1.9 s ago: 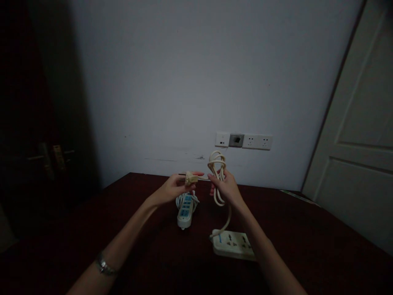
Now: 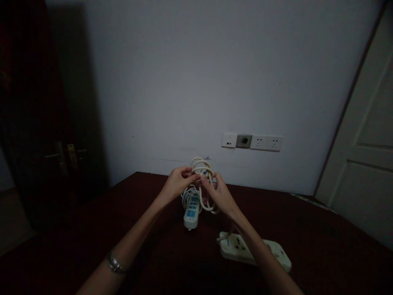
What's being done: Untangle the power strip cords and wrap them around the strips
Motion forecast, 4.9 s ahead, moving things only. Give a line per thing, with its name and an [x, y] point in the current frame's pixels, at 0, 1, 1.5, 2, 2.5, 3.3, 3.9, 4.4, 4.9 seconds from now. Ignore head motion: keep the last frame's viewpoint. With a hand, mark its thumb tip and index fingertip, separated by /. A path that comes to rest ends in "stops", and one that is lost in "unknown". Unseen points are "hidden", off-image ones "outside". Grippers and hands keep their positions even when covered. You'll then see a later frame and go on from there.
left hand: [201, 176]/[198, 177] [201, 182]/[199, 173] [200, 181]/[200, 177] [199, 181]/[194, 160] [203, 180]/[202, 173] [200, 176]/[200, 175] [192, 172]/[193, 175] [203, 185]/[197, 178] [211, 191]/[205, 177]
right hand: [200, 182]/[206, 180] [208, 173]/[209, 179] [211, 177]/[203, 182] [210, 187]/[209, 179] [208, 185]/[208, 172] [201, 184]/[209, 171] [208, 179]/[212, 170] [197, 184]/[199, 180] [209, 176]/[207, 177]

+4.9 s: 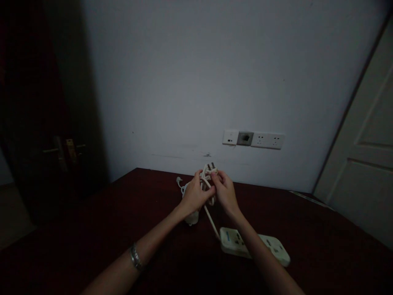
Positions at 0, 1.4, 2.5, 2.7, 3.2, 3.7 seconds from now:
left hand: [214, 187]/[207, 173] [211, 175]/[214, 174] [202, 185]/[213, 177] [200, 181]/[215, 175] [207, 182]/[218, 181] [219, 191]/[224, 189]
right hand: [212, 172]/[209, 173] [225, 165]/[221, 168] [219, 171]/[216, 173] [215, 173]/[211, 173] [217, 176]/[216, 176] [223, 177]/[224, 177]

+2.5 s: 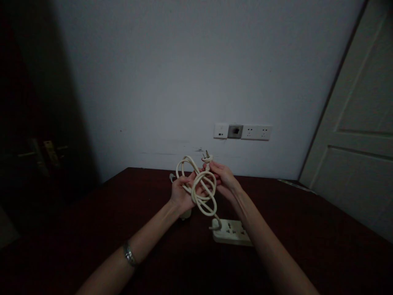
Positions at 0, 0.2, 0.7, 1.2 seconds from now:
left hand: [191, 180]/[201, 171] [189, 176]/[204, 169] [196, 177]/[207, 175] [208, 185]/[214, 182]
right hand: [207, 164]/[205, 167] [204, 167]/[200, 168] [207, 170]/[206, 170] [213, 171]/[214, 170]

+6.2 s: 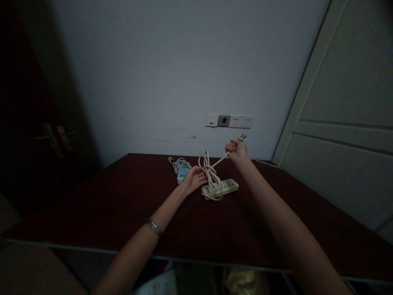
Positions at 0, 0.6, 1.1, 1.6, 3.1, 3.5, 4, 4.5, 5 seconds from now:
large white power strip with cream cord: [220, 188] [223, 189] [228, 175] [200, 152] [208, 180] [207, 181] [209, 181] [210, 183] [211, 184]
left hand: [203, 169]/[207, 170] [216, 198]/[208, 190] [199, 181]/[208, 168] unknown
right hand: [234, 142]/[236, 141] [242, 131]/[243, 132] [247, 137]/[251, 139] [231, 155]/[232, 158] [211, 162]/[210, 164] [213, 161]/[213, 167] [218, 163]/[216, 168] [221, 161]/[218, 166] [215, 166]/[214, 171]

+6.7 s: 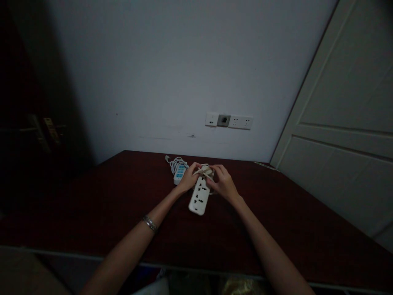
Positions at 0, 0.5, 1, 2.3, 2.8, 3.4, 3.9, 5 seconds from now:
left hand: [201, 173]/[202, 169] [201, 179]/[204, 169] [200, 179]/[205, 170] [204, 171]/[205, 169] [204, 172]/[205, 170] [204, 172]/[205, 170] [201, 169]/[202, 168] [208, 174]/[198, 159]
right hand: [209, 178]/[209, 167] [209, 179]/[206, 170] [209, 180]/[207, 176] [211, 174]/[209, 174] [212, 171]/[212, 174] [206, 173]/[206, 177] [205, 173]/[205, 175] [216, 182]/[216, 183]

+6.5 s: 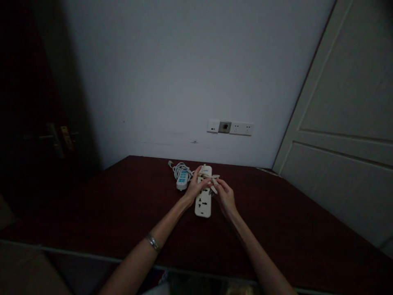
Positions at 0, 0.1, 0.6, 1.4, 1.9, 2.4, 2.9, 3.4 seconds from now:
large white power strip with cream cord: [204, 192] [203, 192] [205, 183] [202, 182] [203, 183] [203, 179] [200, 177] [200, 183]
left hand: [209, 179]/[202, 166] [210, 177]/[201, 166] [209, 168]/[199, 161] [211, 167]/[203, 158] [204, 166]/[205, 158] [210, 171]/[203, 155] [202, 164]/[197, 153] [206, 168]/[203, 159]
right hand: [214, 184]/[213, 181] [212, 183]/[210, 182] [209, 179]/[207, 183] [210, 189]/[210, 194] [229, 187]/[227, 193] [218, 183]/[219, 192] [205, 183]/[204, 188] [210, 188]/[210, 194]

